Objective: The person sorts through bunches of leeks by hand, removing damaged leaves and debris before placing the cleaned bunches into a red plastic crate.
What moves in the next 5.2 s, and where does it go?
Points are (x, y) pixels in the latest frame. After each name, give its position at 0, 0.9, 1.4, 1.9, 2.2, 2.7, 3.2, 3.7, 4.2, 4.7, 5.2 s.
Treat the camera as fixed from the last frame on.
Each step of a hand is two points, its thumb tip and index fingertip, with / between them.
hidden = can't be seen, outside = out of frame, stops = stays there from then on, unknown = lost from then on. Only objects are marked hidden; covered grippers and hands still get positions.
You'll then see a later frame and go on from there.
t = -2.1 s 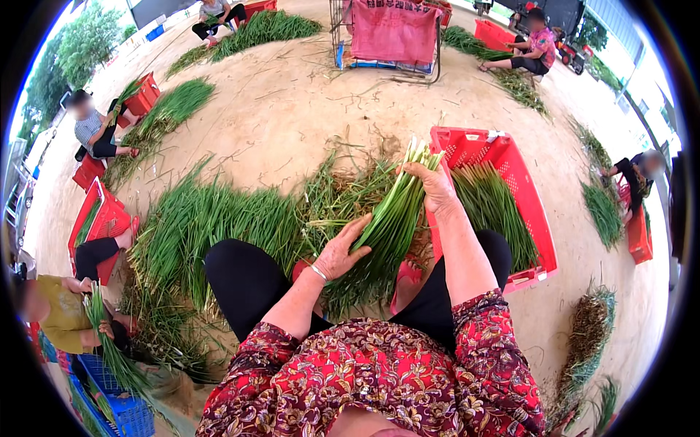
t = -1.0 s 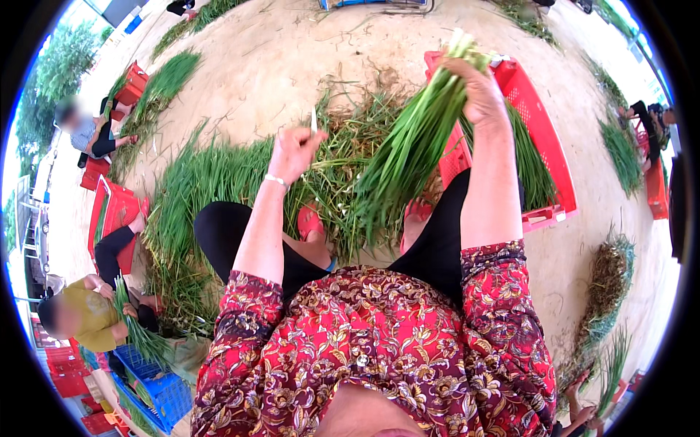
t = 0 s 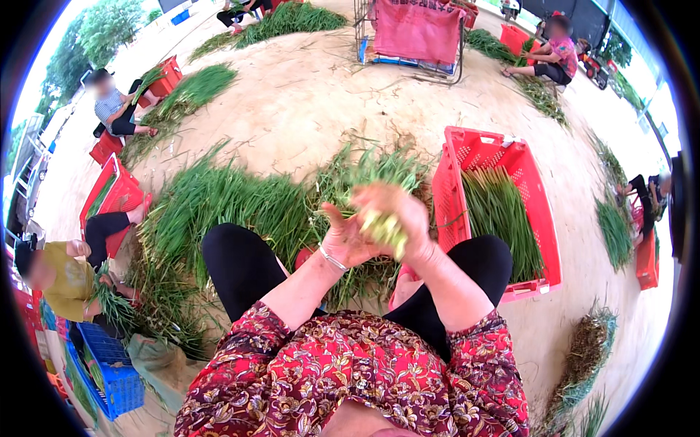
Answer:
bunch of trimmed green leeks: (381, 197) (249, 152) (293, 161) (339, 164) (343, 164) (317, 151) (324, 155) (350, 162) (376, 171) (373, 171) (369, 166)
left hand: (324, 207)/(393, 197) (323, 198)/(323, 178) (343, 232)/(345, 220) (358, 256)/(361, 242) (354, 261)/(361, 247) (337, 241)/(341, 228) (339, 244)/(341, 230) (344, 255)/(347, 241) (344, 265)/(349, 252) stops
right hand: (366, 218)/(368, 208) (397, 210)/(369, 213) (367, 228)/(368, 224) (364, 175)/(366, 153) (377, 171)/(378, 169) (381, 207)/(378, 199) (373, 221)/(379, 213) (386, 190)/(384, 196) (449, 138)/(452, 134) (454, 147)/(454, 146) (472, 140)/(474, 142)

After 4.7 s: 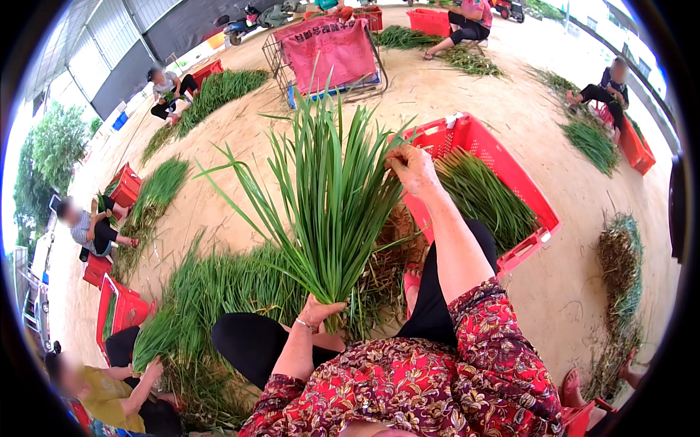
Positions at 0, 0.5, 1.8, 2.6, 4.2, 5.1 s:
bunch of trimmed green leeks: (328, 213) (324, 211) (347, 226) (354, 227) (364, 235) (285, 222)
left hand: (344, 305)/(344, 291) (343, 303)/(342, 288) (348, 308)/(347, 296) (349, 309)/(348, 299) (349, 312)/(348, 299) (315, 282)/(312, 273)
right hand: (390, 158)/(390, 156) (403, 144)/(405, 144) (375, 138)/(384, 125) (384, 150)/(385, 146) (404, 121)/(399, 124) (356, 226)/(347, 229)

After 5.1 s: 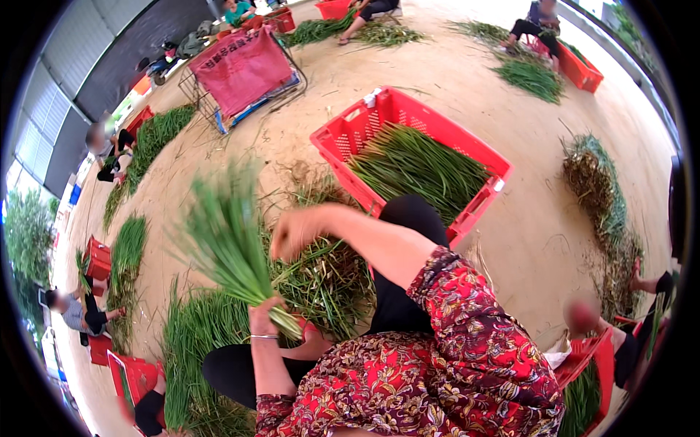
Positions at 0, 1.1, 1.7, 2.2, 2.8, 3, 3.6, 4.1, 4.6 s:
bunch of trimmed green leeks: (235, 249) (282, 165) (396, 116) (382, 171) (374, 181) (372, 176) stops
left hand: (277, 300)/(272, 292) (293, 225)/(275, 205) (288, 232)/(267, 200) (221, 286)/(211, 267) (242, 292)/(237, 269) (243, 292)/(239, 269) (244, 294)/(241, 274) (240, 301)/(236, 281) (242, 305)/(236, 286)
right hand: (288, 238)/(282, 243) (257, 203)/(275, 191) (378, 122)/(382, 109) (393, 207)/(401, 187) (384, 216)/(396, 198) (388, 188)/(401, 190) (387, 170)/(385, 165) (393, 160)/(390, 152) (401, 164)/(409, 153)

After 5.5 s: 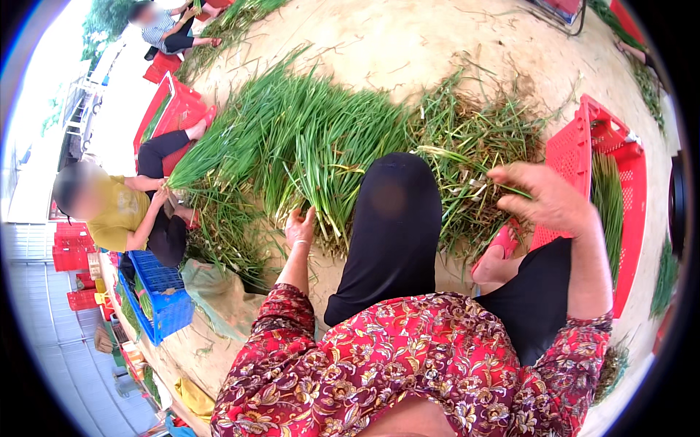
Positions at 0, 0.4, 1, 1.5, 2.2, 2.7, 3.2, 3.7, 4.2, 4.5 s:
bunch of leeks with ragged stem ends: hidden (310, 180) (243, 140) (334, 182) (306, 154) (283, 149) (319, 156) (336, 155) (332, 136) (420, 59)
left hand: (315, 210)/(297, 210) (327, 216)/(299, 195) (255, 177)/(249, 172) (330, 222)/(310, 204) (303, 203)/(300, 192) (300, 200)/(299, 185) (339, 212)/(313, 194) (332, 214)/(336, 202) (338, 235)/(344, 225) (330, 211)/(331, 201)
right hand: (507, 202)/(498, 173) (493, 191)/(491, 168) (482, 191)/(479, 172) (477, 198)/(475, 179) (476, 197)/(474, 180) (326, 157)/(330, 156) (298, 195)/(306, 196) (323, 192)/(330, 193) (312, 145)/(311, 149) (437, 65)/(390, 60)

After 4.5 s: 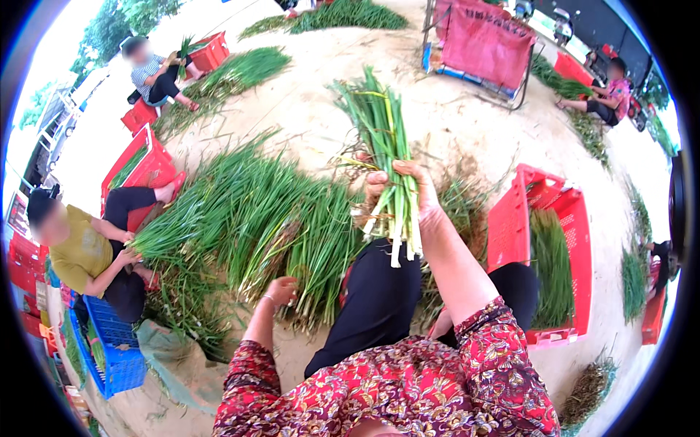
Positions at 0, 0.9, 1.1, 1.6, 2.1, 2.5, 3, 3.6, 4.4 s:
bunch of leeks with ragged stem ends: (388, 158) (399, 177) (384, 159) (398, 166) (391, 159) (384, 172) (371, 177) (343, 173) (340, 174)
left hand: (297, 285)/(297, 276) (406, 167)/(414, 164) (396, 168)/(395, 146) (416, 177)/(418, 151) (421, 180)/(422, 156) (395, 166)/(393, 145) (351, 150)/(354, 146) (322, 147)/(323, 147) (332, 149)/(329, 148)
right hand: (401, 163)/(366, 158) (431, 234)/(442, 197) (428, 236)/(443, 199) (436, 218)/(431, 210) (472, 197)/(468, 196) (479, 188)/(480, 190) (511, 188)/(510, 191) (453, 207)/(455, 207) (482, 218)/(481, 212)

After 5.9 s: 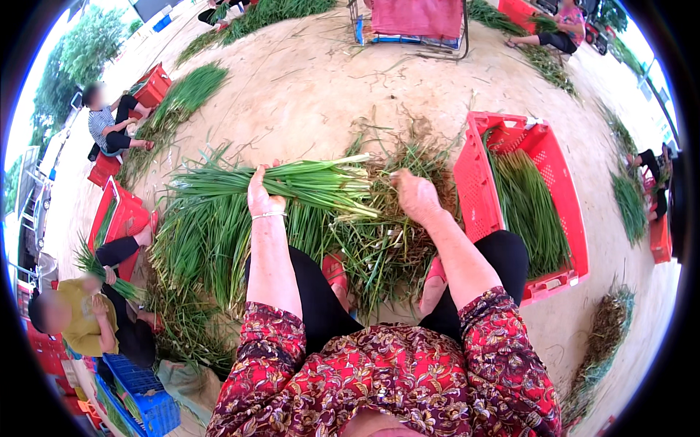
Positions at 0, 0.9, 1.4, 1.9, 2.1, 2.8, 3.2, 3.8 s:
bunch of leeks with ragged stem ends: (279, 182) (285, 174) (292, 176) (296, 183) (299, 186) (298, 185) (293, 182) (299, 177)
left hand: (260, 164)/(263, 166) (274, 155)/(271, 149) (292, 157)/(284, 154) (289, 160)/(290, 162) (284, 161)/(285, 162) (277, 160)/(279, 160) (263, 163)/(269, 161) (274, 160)/(281, 157)
right hand: (401, 181)/(401, 178) (374, 183)/(374, 185) (372, 199)/(365, 196) (373, 211)/(363, 203) (371, 208)/(364, 200) (423, 189)/(419, 192) (395, 197)/(401, 182) (398, 175)/(392, 173)

